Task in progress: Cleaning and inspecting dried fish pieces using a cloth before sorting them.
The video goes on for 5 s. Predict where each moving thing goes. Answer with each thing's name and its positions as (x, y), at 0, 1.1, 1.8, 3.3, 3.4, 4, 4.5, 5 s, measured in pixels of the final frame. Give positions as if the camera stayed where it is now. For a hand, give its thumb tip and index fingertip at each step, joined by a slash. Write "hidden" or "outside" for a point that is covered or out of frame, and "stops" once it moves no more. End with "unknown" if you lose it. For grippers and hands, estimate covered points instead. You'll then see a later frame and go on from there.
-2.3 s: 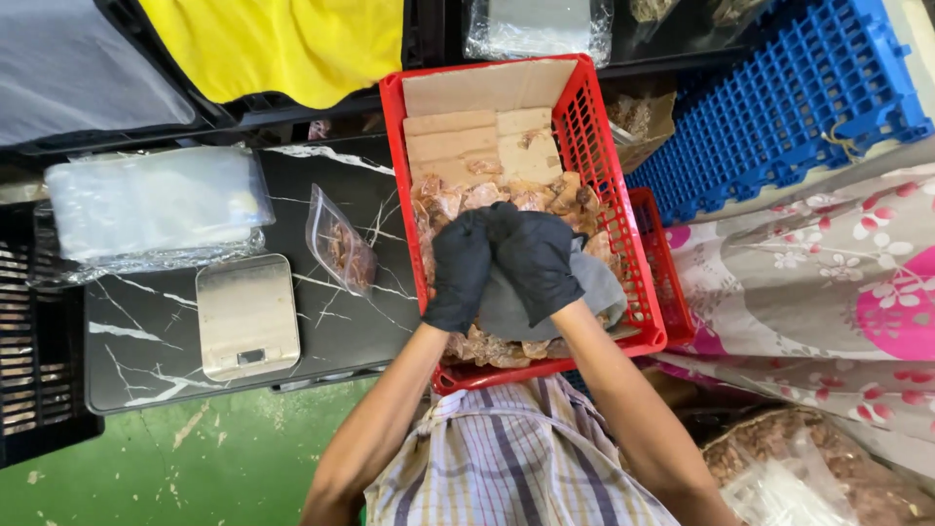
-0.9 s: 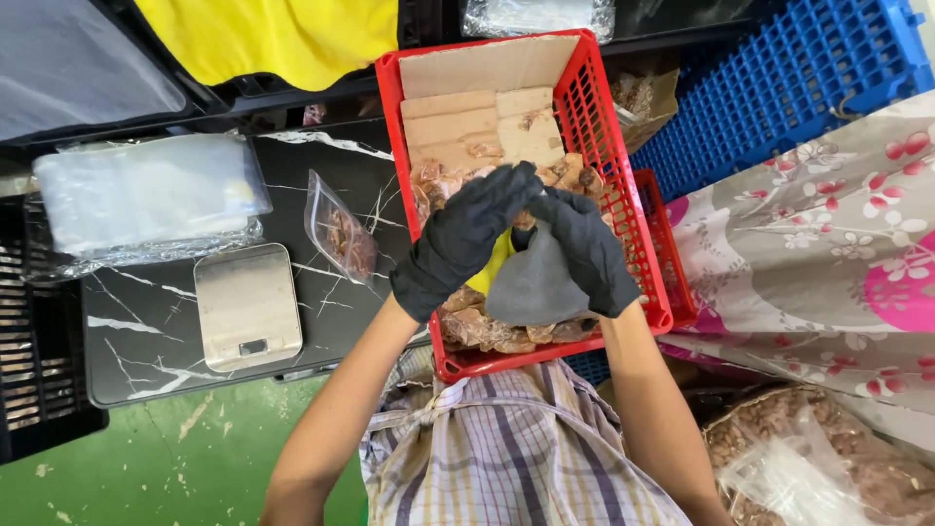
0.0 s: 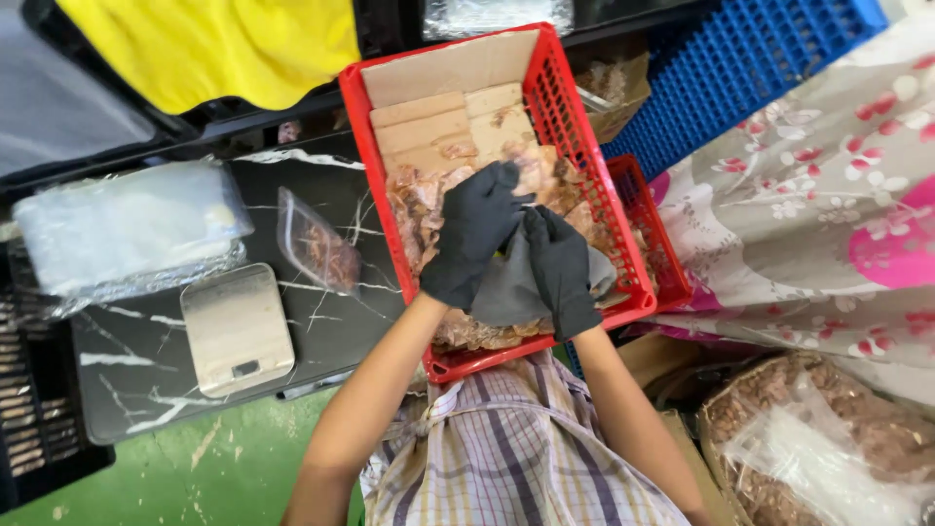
tan dried fish piece: hidden (536, 148) (528, 221) (499, 198) (498, 201) (492, 224) (483, 212) (492, 212)
left hand: (509, 176)/(503, 154) (540, 135)/(523, 140) (523, 243)/(527, 205) (497, 212)/(497, 187) (487, 212)/(488, 187) (468, 227)/(470, 196) (472, 223)/(484, 189) (483, 223)/(494, 197)
right hand: (529, 214)/(538, 210) (586, 252)/(601, 229) (550, 207)/(544, 190) (515, 160)/(525, 155) (507, 169)/(519, 163) (558, 186)/(559, 180) (475, 212)/(486, 200) (508, 153)/(519, 152)

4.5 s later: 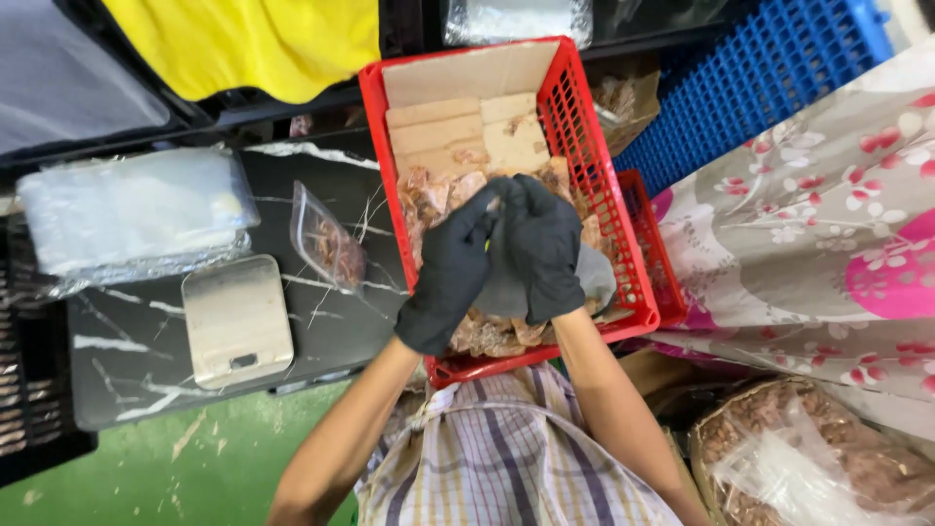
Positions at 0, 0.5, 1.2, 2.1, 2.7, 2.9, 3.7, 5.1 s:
grey and yellow cloth: (508, 285) (522, 268) (512, 276) (507, 295) (513, 298) (516, 298) (499, 289) (505, 279)
tan dried fish piece: (494, 209) (503, 209) (500, 218) (508, 257) (485, 271) (491, 268) hidden (485, 232)
left hand: (482, 220)/(497, 186) (493, 220)/(507, 195) (495, 213)/(505, 189) (514, 249)/(494, 235) (509, 236)/(499, 231) (508, 238)/(494, 232) (485, 198)/(487, 215) (478, 215)/(491, 209)
right hand: (485, 209)/(496, 198) (521, 152)/(531, 152) (499, 210)/(518, 196) (513, 243)/(521, 226) (487, 252)/(493, 221) (476, 259)/(481, 230) (470, 224)/(486, 200) (534, 188)/(529, 183)

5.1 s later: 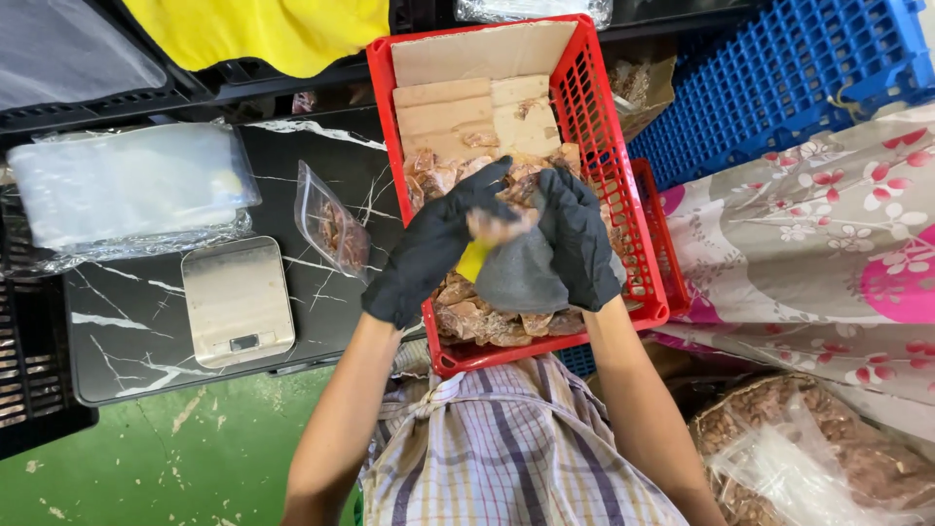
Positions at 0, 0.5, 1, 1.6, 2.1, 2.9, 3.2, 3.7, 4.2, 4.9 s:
grey and yellow cloth: (517, 272) (531, 276) (513, 279) (520, 284) (516, 285) (515, 275) (533, 273) (549, 290) (541, 279) (535, 274)
tan dried fish piece: (501, 224) (516, 237) (489, 207) (485, 205) (488, 208) (493, 215) (514, 221) (687, 177) hidden hidden
left hand: (495, 206)/(508, 200) (492, 253)/(500, 246) (490, 217)/(482, 186) (497, 231)/(507, 205) (494, 236)/(503, 214) (497, 231)/(506, 208) (503, 226)/(503, 195) (676, 167)/(675, 118) (531, 185)/(524, 169) (554, 182)/(545, 170)
right hand: (551, 179)/(545, 174) (573, 192)/(569, 182) (553, 225)/(550, 213) (533, 191)/(533, 182) (519, 182)/(521, 172) (509, 173)/(518, 165) (584, 176)/(581, 171) (614, 232)/(592, 221) (619, 244)/(596, 255) (612, 240)/(590, 246)

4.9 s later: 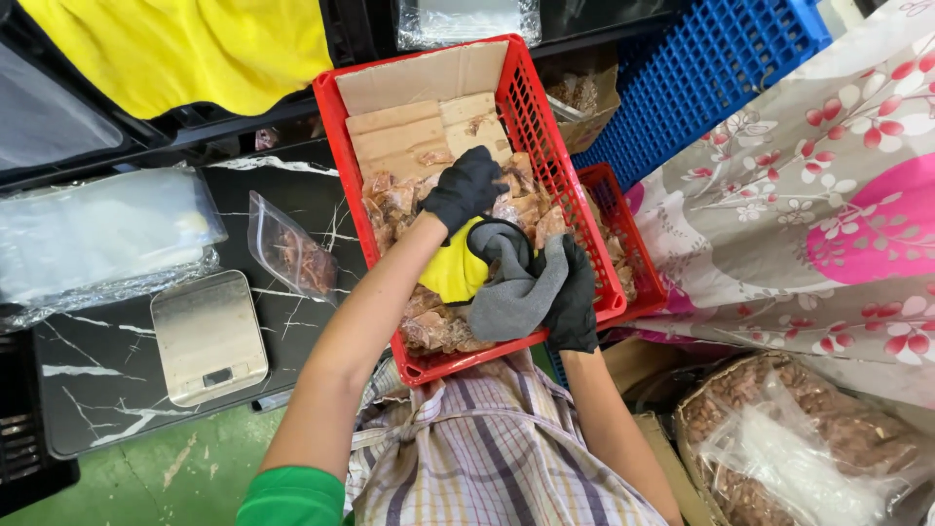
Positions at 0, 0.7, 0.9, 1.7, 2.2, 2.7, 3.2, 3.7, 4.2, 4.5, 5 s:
grey and yellow cloth: (498, 278) (479, 279) (497, 290) (483, 260) (471, 282) (472, 278) (472, 285) (474, 283) (474, 264) (477, 266) (455, 276)
white-coated dried fish piece: (507, 172) (459, 190) (459, 196) (438, 194) (443, 174) (434, 174) (435, 182) (436, 192) (437, 202) (443, 202) (412, 173)
left hand: (505, 187)/(496, 178) (441, 197)/(452, 183) (474, 226)/(472, 209) (431, 220)/(414, 187) (436, 220)/(436, 187) (436, 225)/(430, 198) (439, 220)/(445, 203) (452, 220)/(442, 193) (416, 216)/(416, 187) (412, 233)/(410, 198) (422, 196)/(413, 180)
right hand: (566, 237)/(546, 244) (513, 199)/(504, 204) (490, 171)/(488, 174) (486, 183)/(502, 151) (429, 187)/(439, 174) (439, 184)/(449, 182) (434, 173)/(437, 175) (434, 179)/(443, 179) (473, 154)/(471, 167) (494, 164)/(472, 180) (418, 189)/(428, 179)

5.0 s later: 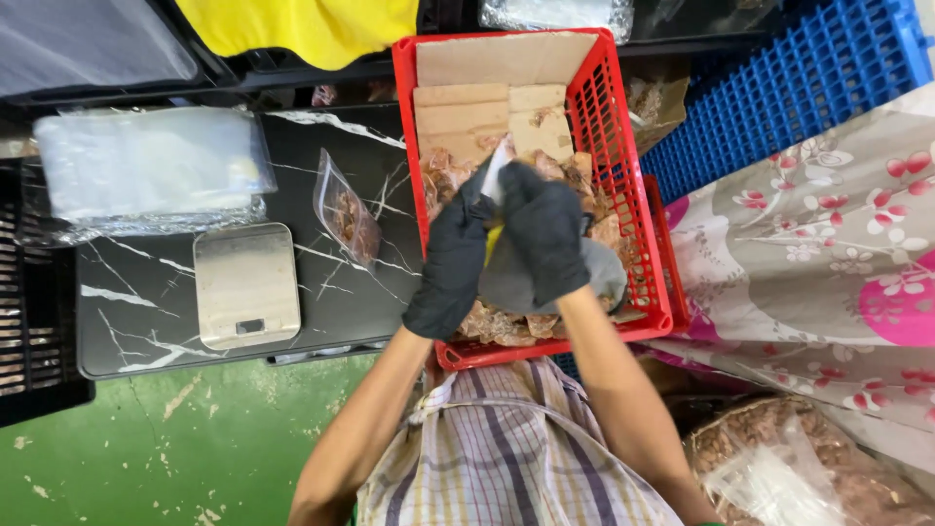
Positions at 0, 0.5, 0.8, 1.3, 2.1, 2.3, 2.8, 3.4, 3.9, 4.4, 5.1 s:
grey and yellow cloth: (516, 275) (531, 268) (530, 275) (537, 289) (531, 290) (573, 279) (534, 281) (549, 278) (531, 292) (547, 294) (572, 279)
white-coated dried fish piece: (500, 165) (534, 189) (536, 208) (536, 219) (521, 177) (523, 182) (524, 193) (531, 207) (518, 193) (664, 182) hidden
left hand: (505, 190)/(498, 172) (522, 200)/(530, 207) (470, 177)/(487, 146) (548, 249)/(534, 184) (520, 218)/(520, 187) (520, 216)/(523, 181) (523, 222)/(518, 177) (518, 213)/(514, 183) (497, 200)/(496, 185) (658, 168)/(656, 156) (636, 233)/(632, 227)
right hand: (498, 181)/(506, 172) (555, 208)/(553, 171) (579, 213)/(573, 196) (549, 223)/(562, 204) (509, 184)/(525, 174) (496, 203)/(507, 189) (526, 196)/(538, 188) (553, 214)/(559, 200) (538, 195)/(542, 185) (588, 279)/(590, 247) (614, 263)/(612, 241)

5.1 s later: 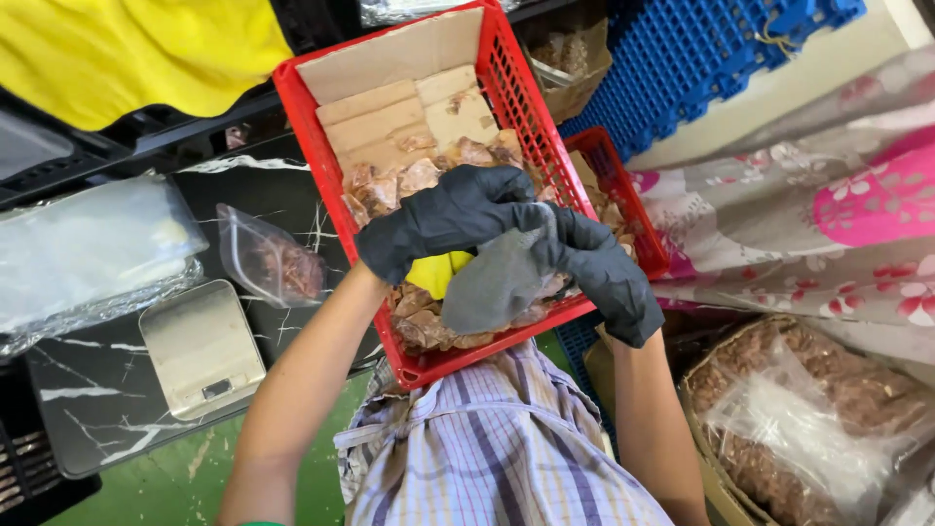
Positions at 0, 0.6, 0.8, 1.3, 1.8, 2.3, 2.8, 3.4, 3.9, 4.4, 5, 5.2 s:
grey and yellow cloth: (491, 272) (500, 269) (493, 283) (486, 280) (470, 284) (467, 275) (507, 286) (508, 286) (486, 291) (485, 297) (489, 290) (506, 298)
pinkish dried fish piece: hidden hidden hidden (469, 136) (461, 159) (463, 168) hidden hidden hidden hidden hidden hidden
ragged brown dried fish piece: hidden hidden hidden hidden hidden hidden hidden (552, 191) (507, 225) (494, 243) (503, 228) (513, 228)
left hand: (539, 211)/(535, 205) (510, 248)/(514, 239) (502, 246)/(507, 250) (477, 126)/(469, 134) (465, 164)/(460, 157) (448, 163)/(452, 158) (533, 183)/(503, 178) (513, 230)/(540, 224) (501, 219)/(487, 184) (501, 223)/(490, 205) (488, 200)/(483, 179) (529, 257)/(518, 216)
right hand: (528, 245)/(524, 221) (476, 249)/(484, 238) (500, 244)/(511, 256) (540, 268)/(545, 251) (447, 184)/(456, 165) (485, 213)/(480, 201) (608, 271)/(594, 251) (593, 209)/(546, 204) (538, 227)/(538, 206) (507, 238)/(511, 235) (516, 238)/(528, 233) (506, 230)/(513, 214)

